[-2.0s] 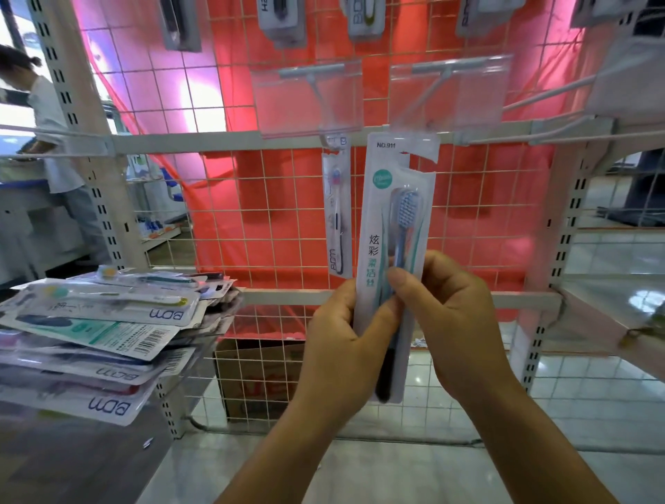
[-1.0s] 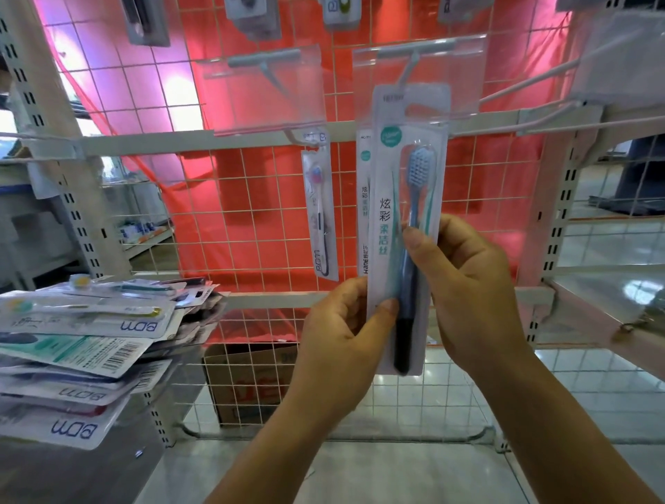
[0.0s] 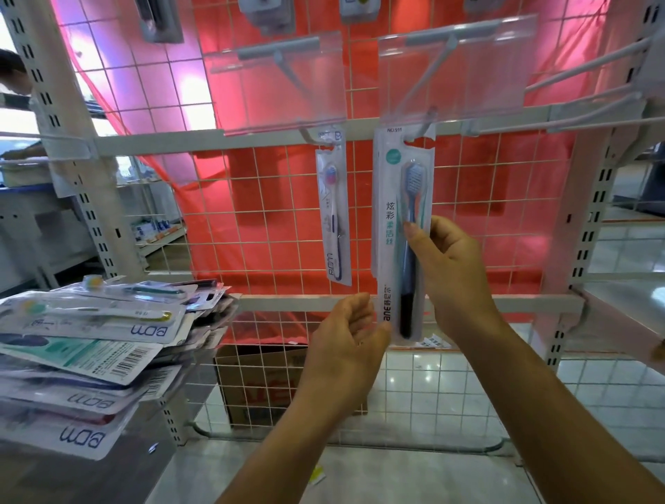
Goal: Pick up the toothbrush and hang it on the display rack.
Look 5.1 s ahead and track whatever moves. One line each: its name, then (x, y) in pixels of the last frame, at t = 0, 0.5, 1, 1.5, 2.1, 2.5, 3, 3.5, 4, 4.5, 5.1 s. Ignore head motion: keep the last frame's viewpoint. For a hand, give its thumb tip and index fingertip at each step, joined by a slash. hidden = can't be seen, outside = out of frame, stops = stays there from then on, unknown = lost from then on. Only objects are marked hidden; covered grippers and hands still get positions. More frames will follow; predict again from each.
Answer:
blue toothbrush pack: (404, 234) (395, 216) (400, 208) (393, 212) stops
yellow-bristled white toothbrush pack: (91, 317) (91, 317) (91, 317) (91, 317) (91, 317) (91, 317) (91, 317) (91, 317) (91, 317) (76, 320) (76, 321)
left hand: (389, 316)/(374, 283) (376, 329)/(371, 299) (365, 336)/(355, 315) (354, 372)/(343, 354) (323, 354)/(316, 338) (291, 326)/(283, 295) (75, 380)/(96, 346) outside outside (26, 329)/(14, 336) (36, 342)/(0, 346)
right hand: (405, 221)/(396, 228) (398, 204)/(401, 216) (399, 205)/(408, 212) (394, 321)/(397, 335) (335, 341)/(345, 342) (297, 328)/(320, 314) (131, 351)/(186, 319) (84, 341)/(126, 313) (94, 338)/(127, 301) (100, 333)/(125, 302) (102, 324)/(122, 306)

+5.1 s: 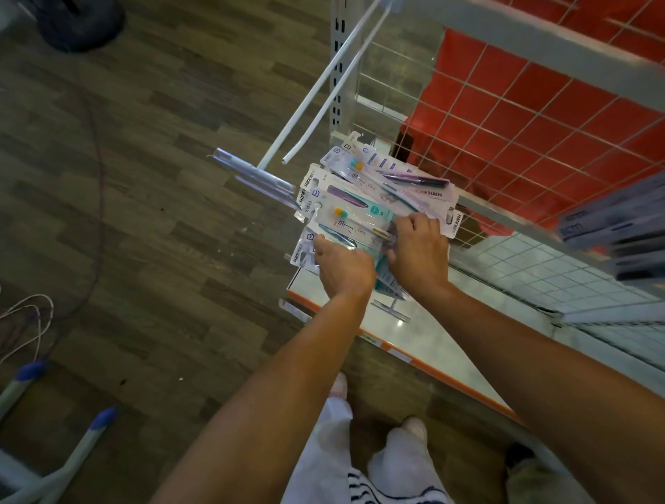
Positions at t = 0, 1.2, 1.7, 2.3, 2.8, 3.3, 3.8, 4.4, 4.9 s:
yellow-bristled white toothbrush pack: (364, 225) (381, 227) (573, 183) outside outside hidden hidden hidden hidden
blue toothbrush pack: (359, 244) (375, 258) (499, 247) outside outside outside hidden hidden hidden
left hand: (355, 251)/(326, 237) (353, 238)/(368, 245) (513, 199)/(525, 210) outside outside unknown
right hand: (387, 243)/(394, 223) (388, 251)/(403, 239) (559, 227)/(583, 222) outside outside unknown

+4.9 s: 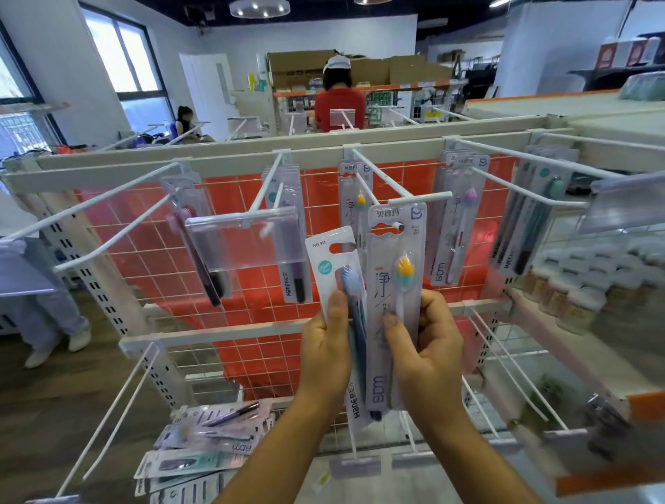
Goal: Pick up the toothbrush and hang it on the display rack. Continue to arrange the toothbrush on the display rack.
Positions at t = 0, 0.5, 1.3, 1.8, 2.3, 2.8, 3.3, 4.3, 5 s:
yellow-bristled white toothbrush pack: (393, 307) (391, 306) (367, 246) (368, 233) (351, 228) stops
blue toothbrush pack: (347, 327) (345, 325) (316, 336) (319, 346) (340, 355) (393, 357) (420, 379) (404, 489) outside
left hand: (343, 292)/(371, 293) (342, 292)/(368, 293) (306, 293)/(330, 303) (306, 304)/(330, 307) (332, 307)/(351, 309) (383, 310)/(400, 310) (402, 337)/(413, 329) (389, 449)/(399, 449) (391, 490)/(391, 478)
right hand: (384, 313)/(387, 306) (378, 301)/(385, 298) (361, 242)/(364, 240) (362, 227)/(367, 222) (374, 281)/(388, 277) (395, 308)/(382, 312) (426, 339)/(414, 337) (404, 463)/(402, 438) (393, 495)/(398, 474)

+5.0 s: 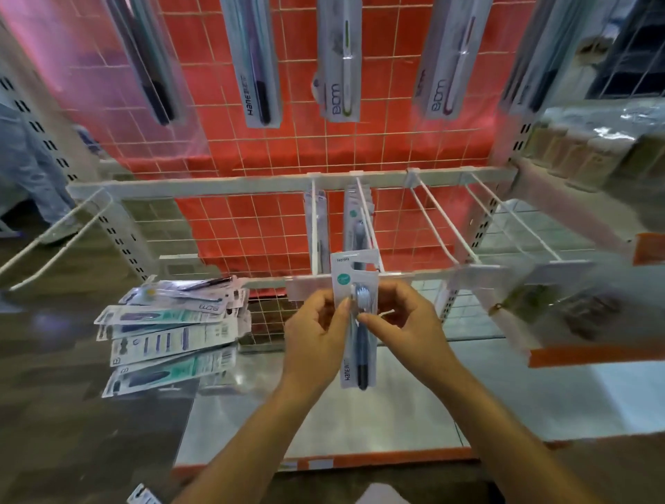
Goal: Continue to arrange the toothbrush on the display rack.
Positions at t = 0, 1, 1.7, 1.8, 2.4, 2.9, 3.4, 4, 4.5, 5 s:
blue toothbrush pack: (357, 320) (368, 331) (372, 307) (373, 308) (376, 295) (362, 260) (357, 248) stops
left hand: (350, 298)/(353, 292) (364, 322)/(364, 311) (372, 291)/(373, 287) (370, 292)/(372, 281) (366, 274)/(369, 269) (356, 248)/(352, 238) (348, 257)/(341, 247) (289, 290)/(283, 280) (185, 319)/(185, 303) (177, 319)/(181, 304)
right hand: (354, 311)/(361, 288) (367, 327)/(371, 310) (375, 299)/(375, 286) (377, 298)/(375, 283) (376, 283)/(375, 269) (364, 249)/(366, 234) (360, 236)/(361, 226) (315, 290)/(321, 281) (219, 307)/(217, 288) (179, 315)/(184, 290)

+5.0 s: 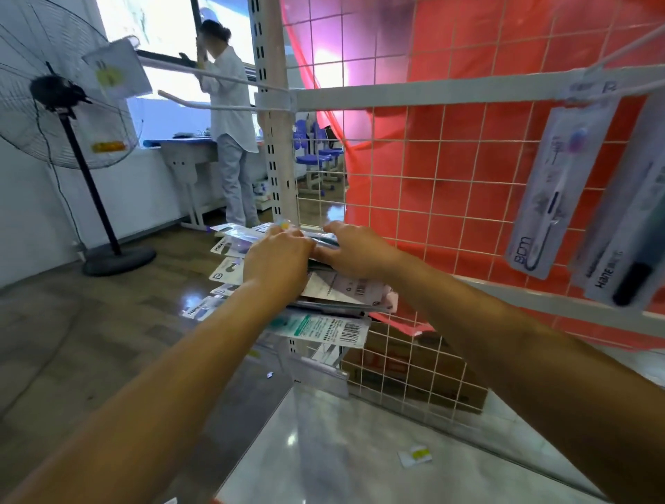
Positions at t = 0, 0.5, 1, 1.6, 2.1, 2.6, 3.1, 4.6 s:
purple toothbrush pack: hidden hidden (311, 199) (440, 192) (467, 219) (471, 231) (515, 245) (626, 285)
orange-and-green-bristled white toothbrush pack: (310, 238) (310, 237) (334, 199) (469, 212) (518, 237) (552, 241) (603, 264) outside
left hand: (302, 256)/(313, 242) (300, 246)/(313, 239) (323, 222)/(331, 208) (447, 213)/(446, 180) (496, 240)/(473, 232) (509, 266)/(476, 254) (560, 284)/(525, 264) outside
right hand: (307, 248)/(322, 229) (332, 240)/(327, 227) (362, 214)/(352, 203) (480, 235)/(471, 203) (495, 271)/(537, 221) (531, 269)/(548, 249) (583, 270)/(587, 268) outside

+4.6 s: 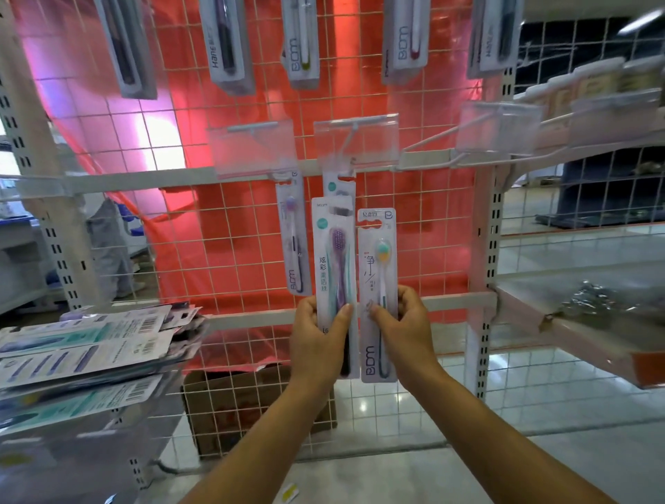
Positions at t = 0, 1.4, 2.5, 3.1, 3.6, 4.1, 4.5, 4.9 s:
purple toothbrush pack: (336, 288) (285, 282) (76, 156) (207, 5) outside (99, 24) (28, 1) outside
orange-and-green-bristled white toothbrush pack: (378, 295) (327, 280) (134, 107) outside outside outside outside outside
left hand: (347, 301)/(336, 298) (311, 294)/(293, 285) (105, 163)/(95, 156) (234, 16)/(225, 5) outside (126, 17)/(120, 29) outside/(52, 8) outside
right hand: (371, 297)/(380, 291) (320, 292)/(328, 286) (126, 131)/(117, 85) outside outside outside outside outside

